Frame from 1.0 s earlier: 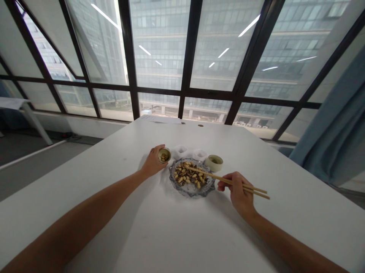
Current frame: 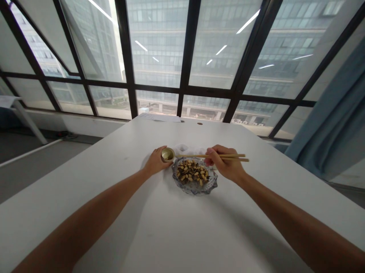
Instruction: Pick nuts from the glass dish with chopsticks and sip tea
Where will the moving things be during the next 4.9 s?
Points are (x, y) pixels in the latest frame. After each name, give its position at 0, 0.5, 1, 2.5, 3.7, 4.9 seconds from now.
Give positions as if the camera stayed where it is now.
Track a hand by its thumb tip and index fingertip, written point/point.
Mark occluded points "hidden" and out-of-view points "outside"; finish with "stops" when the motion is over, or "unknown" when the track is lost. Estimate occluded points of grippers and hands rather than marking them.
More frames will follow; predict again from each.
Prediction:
wooden chopsticks: (211, 157) (210, 172) (217, 170) (230, 179) (224, 159) (236, 170)
green ceramic teacup: (167, 155) (166, 156) (167, 155) (157, 151) (157, 151) (163, 152)
left hand: (172, 163)/(168, 148) (171, 161)/(166, 147) (172, 161)/(166, 147) (181, 154)/(176, 142) (183, 153)/(184, 140) (168, 153)/(160, 144)
right hand: (201, 150)/(202, 159) (203, 168)/(207, 178) (214, 164)/(214, 173) (227, 174)/(223, 181) (223, 150)/(220, 161) (238, 160)/(232, 170)

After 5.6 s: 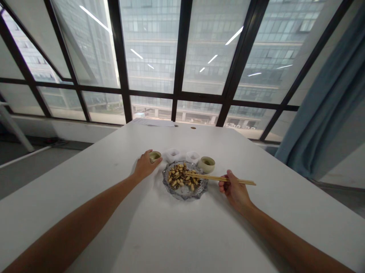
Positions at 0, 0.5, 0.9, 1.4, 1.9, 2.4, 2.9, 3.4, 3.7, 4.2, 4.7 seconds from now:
wooden chopsticks: (220, 179) (220, 178) (218, 185) (226, 182) (230, 190) (229, 184) (212, 164) (211, 157) (214, 165) (220, 176) (221, 179)
left hand: (160, 158)/(153, 150) (160, 158)/(153, 151) (160, 158)/(153, 151) (160, 158)/(153, 151) (161, 161)/(154, 151) (167, 155)/(163, 145) (175, 159)/(176, 144) (175, 157)/(174, 145) (171, 155)/(168, 147) (160, 161)/(149, 149) (160, 161)/(149, 151)
right hand: (226, 167)/(224, 178) (226, 167)/(223, 178) (223, 170)/(219, 183) (227, 170)/(221, 183) (224, 181)/(219, 190) (227, 176)/(220, 185) (209, 161)/(207, 167) (210, 146)/(207, 158) (209, 157)/(210, 168) (215, 170)/(214, 178) (226, 170)/(221, 178)

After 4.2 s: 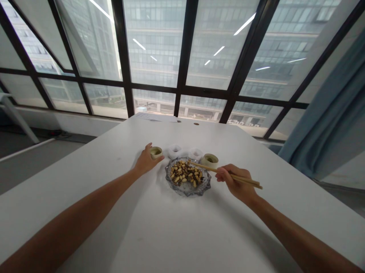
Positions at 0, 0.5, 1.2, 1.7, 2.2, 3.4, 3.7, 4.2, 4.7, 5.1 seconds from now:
wooden chopsticks: (224, 174) (224, 177) (222, 183) (226, 177) (226, 177) (223, 183) (218, 169) (239, 162) (238, 163) (237, 159)
left hand: (163, 157)/(152, 144) (162, 157)/(152, 146) (161, 157)/(153, 147) (161, 161)/(156, 146) (160, 156)/(151, 148) (175, 154)/(178, 140) (175, 155)/(179, 141) (192, 152)/(186, 140) (196, 155)/(201, 140) (195, 156)/(196, 143)
right hand: (218, 168)/(217, 175) (229, 168)/(224, 175) (222, 178)/(218, 183) (231, 169)/(224, 175) (231, 170)/(224, 175) (223, 178)/(219, 183) (218, 166)/(213, 171) (242, 155)/(236, 161) (236, 157)/(231, 163) (237, 149)/(230, 159)

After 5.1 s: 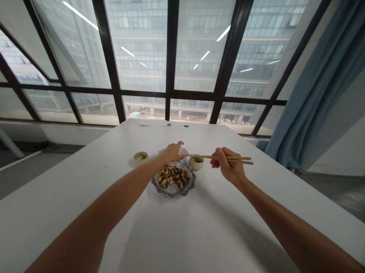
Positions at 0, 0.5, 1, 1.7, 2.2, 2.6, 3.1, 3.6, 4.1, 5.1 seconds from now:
wooden chopsticks: (217, 158) (207, 172) (210, 168) (211, 173) (206, 185) (207, 179) (209, 175) (210, 175) (208, 183) (191, 157)
left hand: (183, 158)/(184, 145) (157, 151)/(155, 147) (147, 159)/(142, 151) (149, 163)/(142, 154) (148, 167)/(143, 153) (148, 162)/(139, 153) (165, 155)/(159, 144) (164, 159)/(166, 145) (165, 157)/(162, 145) (164, 159)/(165, 146)
right hand: (216, 148)/(212, 158) (198, 167)/(205, 177) (203, 160)/(205, 171) (217, 164)/(212, 172) (206, 179)/(202, 187) (212, 170)/(205, 179) (216, 166)/(209, 175) (216, 165)/(209, 174) (204, 177)/(203, 185) (188, 150)/(187, 158)

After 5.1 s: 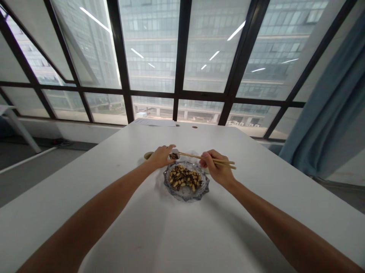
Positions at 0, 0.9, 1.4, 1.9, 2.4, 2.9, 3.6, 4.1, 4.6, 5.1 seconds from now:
wooden chopsticks: (205, 159) (217, 184) (212, 162) (216, 171) (218, 175) (220, 173) (218, 175) (225, 176) (218, 177) (220, 177)
left hand: (174, 160)/(175, 147) (157, 156)/(152, 148) (159, 157)/(151, 149) (159, 157)/(152, 149) (158, 156)/(151, 149) (158, 156)/(152, 150) stops
right hand: (202, 152)/(200, 161) (206, 178)/(212, 191) (206, 155)/(208, 165) (208, 158)/(211, 173) (220, 163)/(216, 175) (215, 162)/(215, 172) (210, 169)/(212, 178) (223, 164)/(219, 176) (211, 169)/(212, 179) (212, 170)/(215, 180)

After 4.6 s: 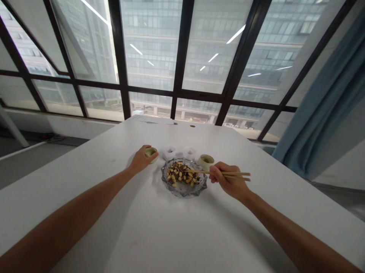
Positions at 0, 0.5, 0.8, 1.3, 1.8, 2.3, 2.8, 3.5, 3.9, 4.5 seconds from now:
wooden chopsticks: (217, 174) (219, 174) (217, 174) (218, 173) (219, 172) (229, 161) (250, 153) (237, 161) (252, 160) (218, 175)
left hand: (157, 153)/(152, 148) (157, 153)/(151, 147) (157, 153)/(151, 148) (157, 153)/(151, 148) (157, 153)/(151, 148) (158, 152)/(151, 142) (207, 168)/(206, 151) (207, 169)/(209, 151) (200, 159)/(202, 148) (153, 152)/(150, 145)
right hand: (210, 166)/(211, 176) (211, 166)/(213, 177) (210, 169)/(211, 178) (211, 168)/(212, 177) (211, 168)/(212, 176) (227, 151)/(225, 162) (246, 141)/(243, 153) (228, 154)/(233, 165) (248, 144)/(238, 159) (209, 168)/(213, 181)

